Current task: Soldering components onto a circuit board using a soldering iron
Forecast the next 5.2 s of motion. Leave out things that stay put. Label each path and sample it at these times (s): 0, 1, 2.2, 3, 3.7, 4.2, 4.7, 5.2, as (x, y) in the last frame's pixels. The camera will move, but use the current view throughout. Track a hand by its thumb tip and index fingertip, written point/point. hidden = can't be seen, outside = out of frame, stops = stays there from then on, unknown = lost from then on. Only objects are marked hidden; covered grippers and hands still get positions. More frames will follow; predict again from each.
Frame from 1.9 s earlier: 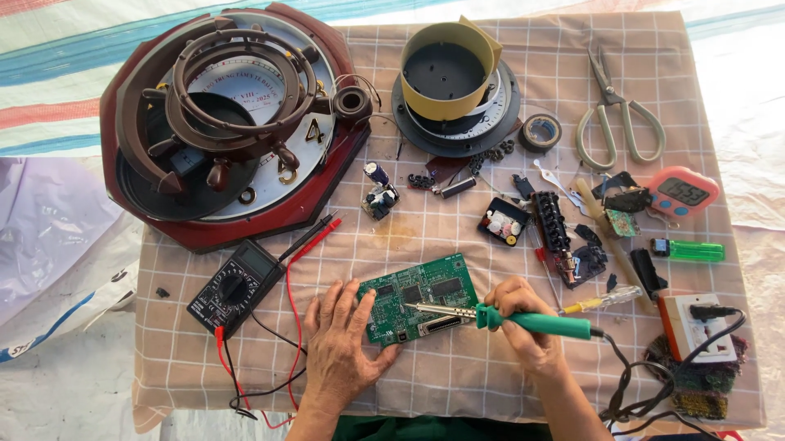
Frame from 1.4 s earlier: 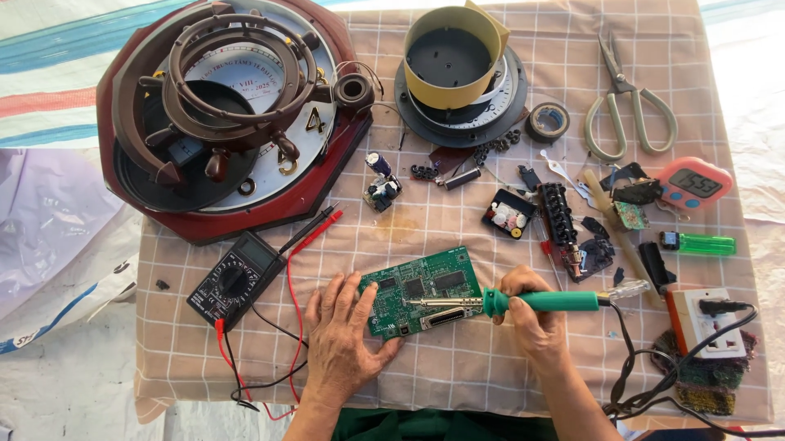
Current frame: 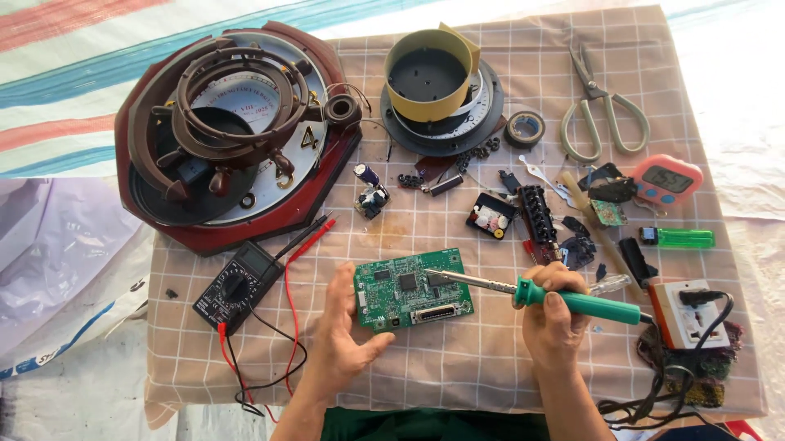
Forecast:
green-handled soldering iron: (546, 295) (533, 280) (505, 278) (558, 289) (538, 308) (535, 307) (521, 326) (532, 327)
left hand: (393, 337)/(350, 266) (380, 261)/(381, 239) (391, 302)/(373, 285) (376, 259)/(387, 258) (403, 341)/(365, 282) stops
right hand: (551, 294)/(545, 292) (539, 275)/(533, 274) (505, 277)/(504, 275) (563, 287)/(561, 285) (535, 307)/(535, 306) (533, 307)/(534, 304) (513, 327)/(522, 334) (531, 328)/(529, 328)

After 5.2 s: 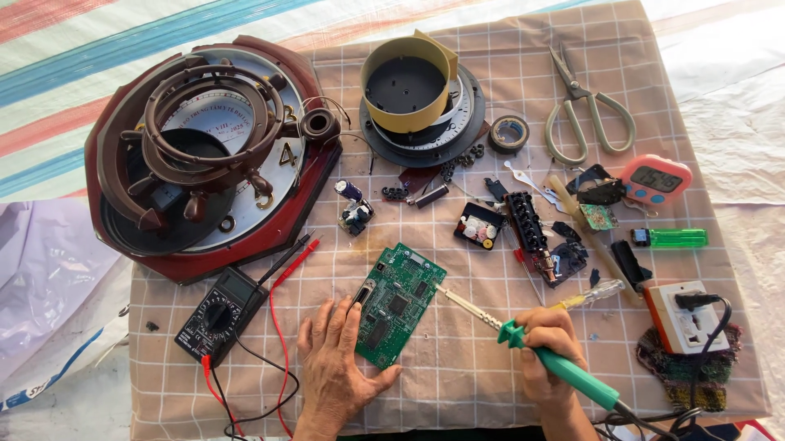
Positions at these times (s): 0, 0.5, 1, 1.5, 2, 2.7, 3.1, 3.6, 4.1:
green-handled soldering iron: (527, 345) (522, 342) (511, 352) (503, 356) (499, 358) (499, 358) (486, 389) (478, 384) (475, 388)
right hand: (526, 347)/(525, 346) (518, 342)/(519, 341) (506, 350)/(509, 355) (499, 360)/(500, 359) (496, 363)/(498, 363) (493, 356)/(496, 361) (489, 398)/(488, 392) (480, 390)/(481, 387) (476, 392)/(480, 395)

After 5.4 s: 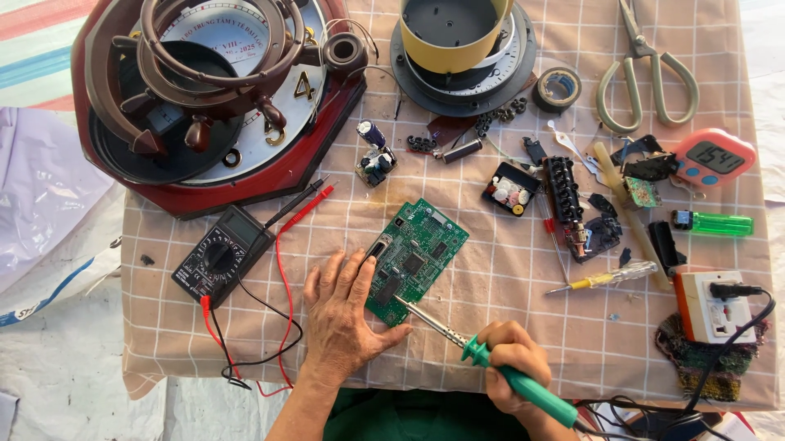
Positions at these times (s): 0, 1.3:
green-handled soldering iron: (489, 361) (478, 378)
right hand: (489, 364)/(491, 364) (471, 384)/(474, 382)

